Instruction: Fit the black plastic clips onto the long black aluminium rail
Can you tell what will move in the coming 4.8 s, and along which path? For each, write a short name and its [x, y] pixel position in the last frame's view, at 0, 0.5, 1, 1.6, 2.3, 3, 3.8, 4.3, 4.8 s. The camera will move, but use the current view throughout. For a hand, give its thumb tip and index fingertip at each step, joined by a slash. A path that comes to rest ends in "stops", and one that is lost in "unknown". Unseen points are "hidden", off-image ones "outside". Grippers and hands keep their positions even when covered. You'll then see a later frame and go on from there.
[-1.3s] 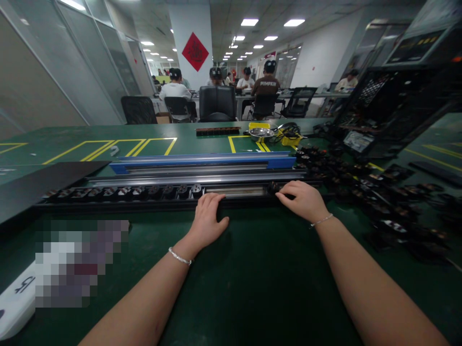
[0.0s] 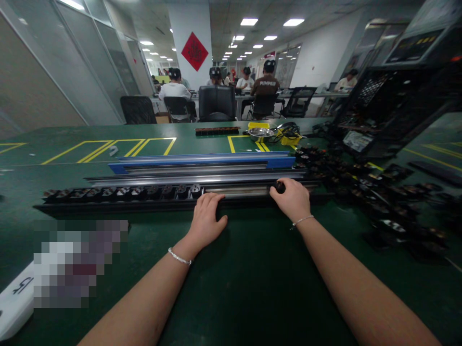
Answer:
black plastic clip: [280, 187] [284, 187] [288, 185] [295, 184] [305, 184] [309, 182] [316, 183] [317, 183] [320, 183]
right hand: [273, 187]/[276, 185] [277, 188]/[279, 186] [283, 188]/[285, 185] [288, 187]/[292, 181] [297, 186]/[304, 179] [302, 186]/[307, 180] [307, 186]/[314, 180] [308, 187]/[316, 181] [312, 187]/[318, 180]

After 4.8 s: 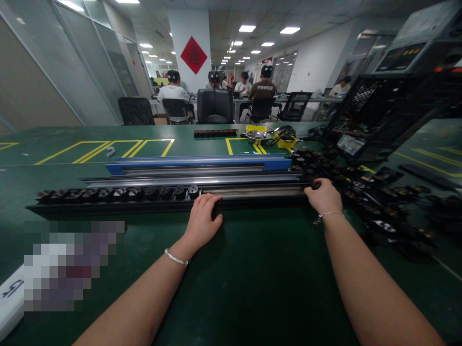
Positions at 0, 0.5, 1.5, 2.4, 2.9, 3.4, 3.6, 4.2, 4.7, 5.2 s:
black plastic clip: [315, 185] [319, 184] [330, 185] [350, 187] [347, 185] hidden hidden hidden hidden hidden
left hand: [218, 214]/[223, 198] [218, 213]/[223, 198] [218, 213]/[223, 198] [218, 213]/[222, 198] [218, 213]/[222, 198] [218, 213]/[222, 198] [215, 211]/[218, 197] [211, 209]/[208, 193] stops
right hand: [308, 188]/[313, 182] [311, 188]/[318, 181] [321, 189]/[327, 183] [342, 189]/[354, 182] [334, 189]/[347, 180] [327, 194]/[335, 184] [326, 192]/[338, 183] [272, 189]/[268, 180] [268, 193]/[264, 186] [264, 195]/[260, 190]

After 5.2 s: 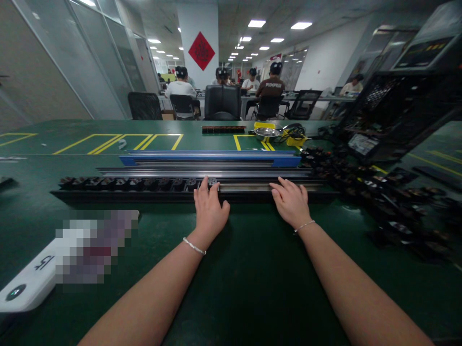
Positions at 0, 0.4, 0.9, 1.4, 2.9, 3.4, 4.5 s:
black plastic clip: [212, 183] [213, 184] [218, 183] [221, 184] [229, 184] [230, 183] [235, 184]
right hand: [275, 190]/[270, 185] [274, 189]/[270, 186] [274, 190]/[270, 187] [274, 190]/[270, 187] [246, 202]/[235, 190] [247, 202]/[236, 191] [252, 202]/[241, 190]

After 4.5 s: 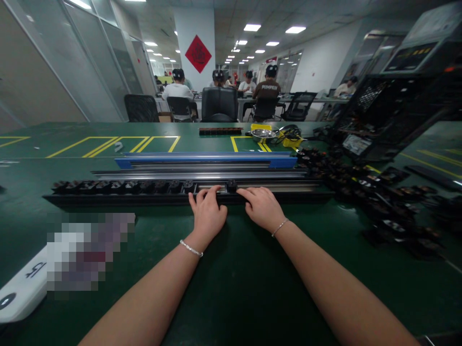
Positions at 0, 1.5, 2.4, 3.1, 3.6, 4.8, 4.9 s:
black plastic clip: [232, 185] [237, 186] [241, 185] [243, 186] [245, 186] [250, 185] [250, 185]
right hand: [249, 203]/[238, 192] [254, 202]/[244, 191] [258, 202]/[247, 191] [260, 202]/[249, 191] [262, 201]/[251, 191] [267, 200]/[256, 191] [267, 200]/[256, 191]

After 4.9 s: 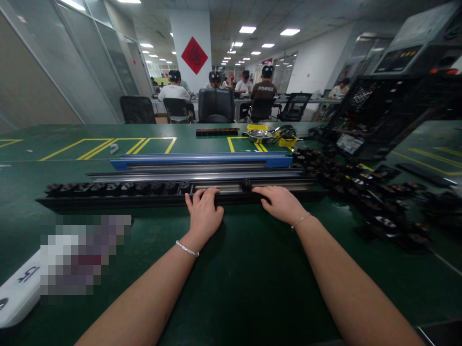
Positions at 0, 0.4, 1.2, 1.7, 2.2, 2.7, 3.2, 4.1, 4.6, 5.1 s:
black plastic clip: [246, 185] [248, 184] [251, 184] [253, 184] [256, 185] [258, 185] [261, 184] [267, 186] [271, 186] [273, 186]
right hand: [263, 199]/[252, 190] [264, 199]/[253, 190] [266, 199]/[255, 190] [268, 199]/[258, 191] [271, 198]/[261, 190] [273, 197]/[263, 190] [275, 196]/[265, 190] [262, 187]/[262, 180] [266, 186]/[266, 181] [267, 186]/[267, 180]

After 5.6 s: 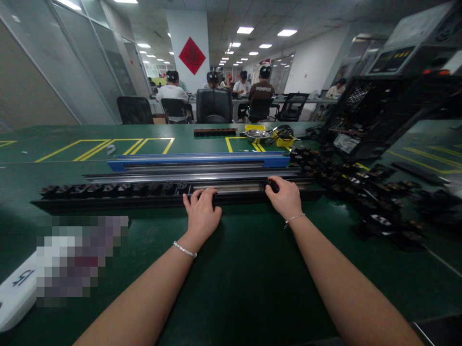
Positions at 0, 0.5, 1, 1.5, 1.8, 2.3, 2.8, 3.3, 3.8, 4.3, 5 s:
black plastic clip: [274, 185] [275, 185] [277, 185] [279, 184] [280, 184] [281, 183] [283, 184] [285, 183] [287, 182] [290, 182] [291, 183]
right hand: [268, 186]/[267, 180] [270, 186]/[269, 180] [272, 186]/[271, 180] [274, 186]/[274, 179] [276, 186]/[276, 178] [276, 186]/[277, 178] [279, 186]/[279, 178] [281, 186]/[282, 179] [283, 186]/[285, 179] stops

